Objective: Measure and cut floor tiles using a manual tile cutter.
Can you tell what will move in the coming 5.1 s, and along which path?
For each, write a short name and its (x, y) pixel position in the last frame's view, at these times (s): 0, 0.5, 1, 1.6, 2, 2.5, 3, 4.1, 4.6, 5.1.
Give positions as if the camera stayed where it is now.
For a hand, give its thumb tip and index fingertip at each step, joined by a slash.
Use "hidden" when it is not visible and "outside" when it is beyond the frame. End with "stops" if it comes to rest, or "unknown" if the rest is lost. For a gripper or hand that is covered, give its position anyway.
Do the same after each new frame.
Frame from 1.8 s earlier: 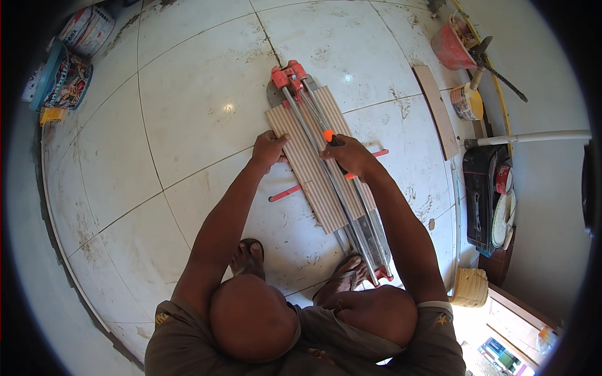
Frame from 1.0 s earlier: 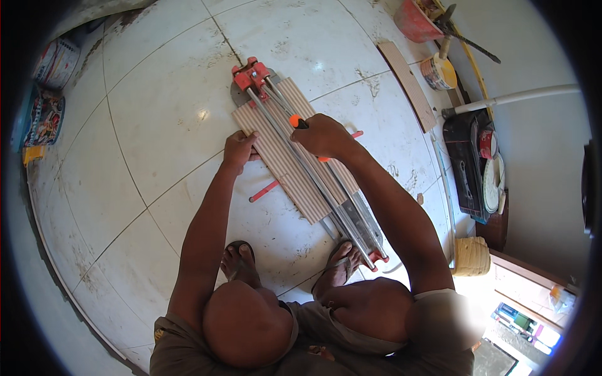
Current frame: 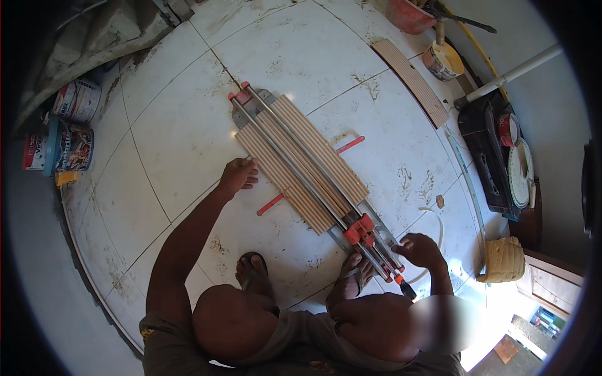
ribbed beige tile strip: (318, 150) (316, 151) (393, 114) (415, 78) (422, 83) stops
ribbed beige tile strip: (284, 180) (283, 181) (274, 186) (230, 200) (272, 152) (368, 106) (359, 116) (359, 111) (367, 107) (419, 80)
left hand: (255, 158)/(253, 166) (295, 200)/(283, 207) (275, 209)/(277, 212) (233, 227)/(235, 237) (265, 192)/(260, 198) (349, 164)/(358, 155) (340, 146)/(351, 138) (336, 166)/(344, 153) (351, 166)/(360, 155) (359, 199)/(356, 182)
right hand: (394, 248)/(404, 246) (340, 171)/(350, 173) (415, 137)/(419, 147) (435, 94)/(441, 100) (405, 118)/(408, 115) (369, 168)/(400, 151) (428, 169)/(412, 164) (360, 171)/(393, 151) (364, 168)/(398, 145) (421, 113)/(442, 95)

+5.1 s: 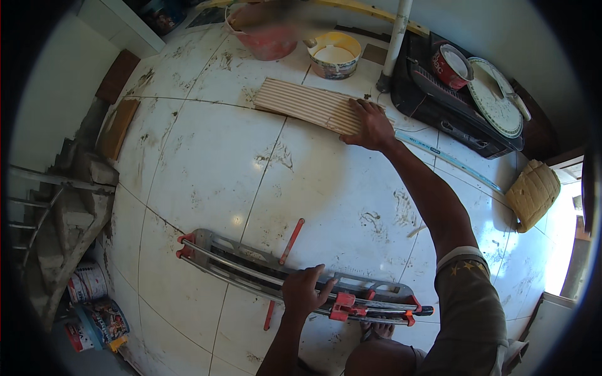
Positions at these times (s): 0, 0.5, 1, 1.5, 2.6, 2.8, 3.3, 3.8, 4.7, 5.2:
ribbed beige tile strip: (324, 106) (324, 106) (324, 106) (324, 106) (324, 106) (324, 106) (324, 106) (317, 106) (317, 98) (314, 140)
ribbed beige tile strip: (318, 106) (321, 105) (318, 107) (318, 107) (313, 110) (302, 141) (307, 154) stops
ribbed beige tile strip: hidden hidden hidden hidden hidden hidden hidden (312, 118) (313, 110) (310, 156)
right hand: (346, 139)/(353, 99) (347, 130)/(348, 95) (351, 140)/(350, 98) (351, 142)/(352, 97) (344, 149)/(353, 110) (336, 175)/(343, 135) (334, 158)/(344, 123) (345, 137)/(352, 104) (352, 139)/(361, 111) (355, 178)/(359, 146)

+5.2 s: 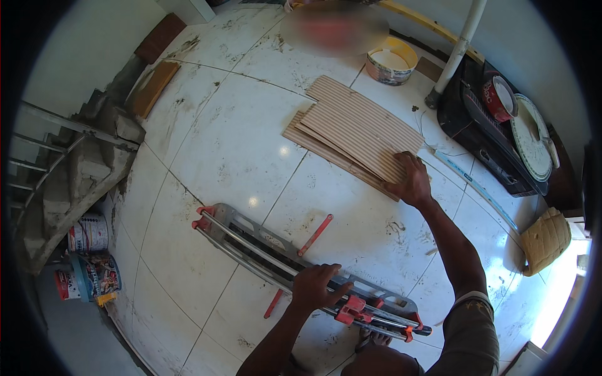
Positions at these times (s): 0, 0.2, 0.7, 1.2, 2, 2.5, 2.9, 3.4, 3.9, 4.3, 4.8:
ribbed beige tile strip: (357, 140) (350, 139) (340, 179) (308, 224) (303, 237) (284, 241) (292, 257) (288, 267) (294, 264) stops
ribbed beige tile strip: (348, 154) (342, 153) (331, 193) hidden hidden hidden hidden hidden hidden hidden hidden
ribbed beige tile strip: (371, 110) (371, 110) (371, 110) (371, 110) (371, 110) (371, 110) (371, 110) (364, 113) (398, 130) (394, 145) (370, 167)
left hand: (351, 284)/(338, 269) (350, 284)/(337, 268) (347, 274)/(336, 257) (303, 243)/(317, 229) (303, 246)/(317, 233) (284, 257)/(304, 238) (265, 267)/(288, 244) (256, 277)/(276, 254) (264, 270)/(287, 254) stops
right hand: (388, 185)/(398, 156) (379, 185)/(390, 155) (375, 232)/(389, 199) (347, 283)/(364, 246) (352, 290)/(363, 248) (337, 289)/(344, 254) (354, 217)/(366, 174) (375, 137)/(383, 108) (429, 130)/(395, 101) (400, 131)/(373, 134) (371, 148)/(347, 145)

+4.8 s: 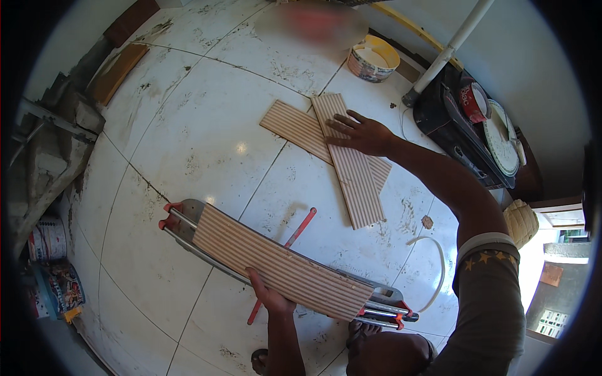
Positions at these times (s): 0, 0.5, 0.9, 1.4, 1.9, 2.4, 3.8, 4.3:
ribbed beige tile strip: (278, 265) (281, 269) (283, 267) (291, 267) (289, 266) (326, 217) (344, 194) (346, 165)
ribbed beige tile strip: (350, 160) (345, 152) (326, 139) (329, 148) (362, 137) stops
left hand: (245, 273)/(265, 253) (246, 269)/(267, 251) (246, 270)/(265, 252) (248, 267)/(266, 249) (254, 258)/(270, 245) (305, 226)/(307, 216) (322, 264)/(311, 253) (322, 264)/(312, 254)
right hand: (350, 141)/(326, 137) (342, 174)/(354, 138) (334, 164)/(329, 130) (328, 171)/(325, 138) (330, 209)/(335, 169) (347, 256)/(347, 205) (340, 219)/(348, 183) (335, 192)/(345, 161)

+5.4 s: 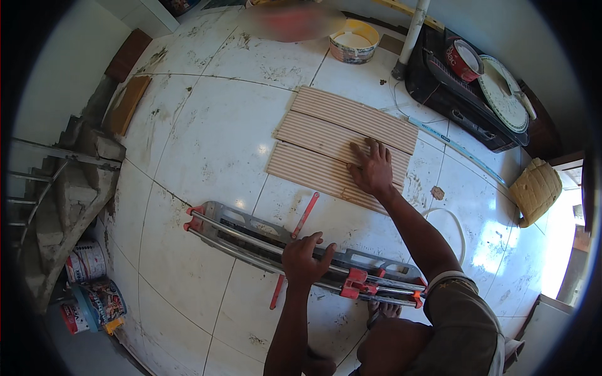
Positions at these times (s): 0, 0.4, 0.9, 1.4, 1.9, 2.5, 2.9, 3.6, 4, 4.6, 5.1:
manual tile cutter with red fittings: (297, 258) (297, 258) (297, 258) (297, 258) (297, 258) (297, 258) (297, 258) (297, 258) (305, 255) (362, 237) (359, 232)
ribbed beige tile strip: (339, 144) (351, 146) (351, 146) (351, 146) (351, 146) (351, 146) hidden hidden hidden hidden hidden
ribbed beige tile strip: (329, 176) (336, 178) (338, 178) (337, 180) (333, 180) (337, 153) (342, 142) (354, 146) stops
curved white plastic strip: (459, 227) (459, 227) (459, 227) (459, 227) (459, 227) (459, 227) (459, 227) (459, 227) (459, 227) (459, 227) (471, 234)
left hand: (333, 246)/(322, 237) (331, 246)/(321, 236) (330, 246)/(319, 235) (330, 245)/(319, 234) (330, 245)/(321, 234) (331, 244)/(321, 235) (331, 246)/(321, 236) (284, 269)/(273, 250) (256, 245)/(258, 244) (327, 223)/(322, 224) (317, 225)/(315, 225)
right hand: (351, 167)/(355, 144) (378, 193)/(406, 170) (375, 209)/(396, 189) (373, 212)/(395, 193) (362, 212)/(382, 176) (361, 188)/(367, 154) (364, 172)/(368, 140) (353, 195)/(364, 170) (355, 297)/(354, 259) (444, 260)/(451, 235) (459, 241)/(461, 237)

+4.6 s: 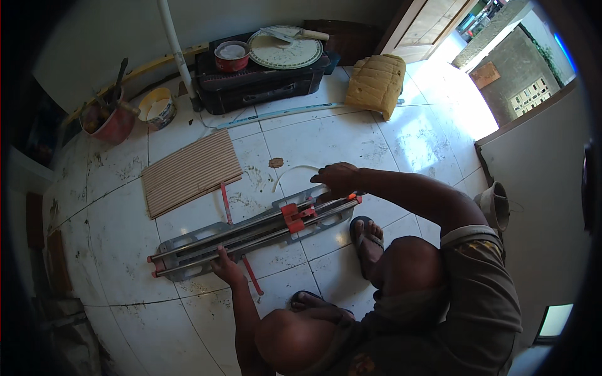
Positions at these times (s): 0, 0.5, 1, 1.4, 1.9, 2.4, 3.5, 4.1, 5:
manual tile cutter with red fittings: (252, 237) (257, 236) (248, 255) (263, 227) (263, 222) (269, 216) (273, 228) (277, 223) (277, 223)
curved white plastic strip: (292, 170) (310, 173) (293, 178) (340, 124) (347, 126) stops
dark brown tile: (346, 41) (346, 41) (346, 41) (346, 41) (346, 41) (346, 41) (349, 36) (354, 38) (354, 13)
left hand: (218, 247)/(220, 250) (214, 253)/(217, 254) (238, 261)/(217, 273) (344, 198)/(328, 195) (354, 178)/(335, 184) (346, 160)/(336, 163) (257, 234)/(261, 236) (264, 252)/(258, 260) (248, 208)/(235, 219)
right hand: (320, 201)/(314, 180) (335, 177)/(337, 173) (320, 183)/(317, 178) (352, 124)/(350, 118) (368, 183)/(358, 177) (360, 172)/(356, 166) (342, 49)/(343, 35) (347, 46)/(340, 41) (371, 1)/outside

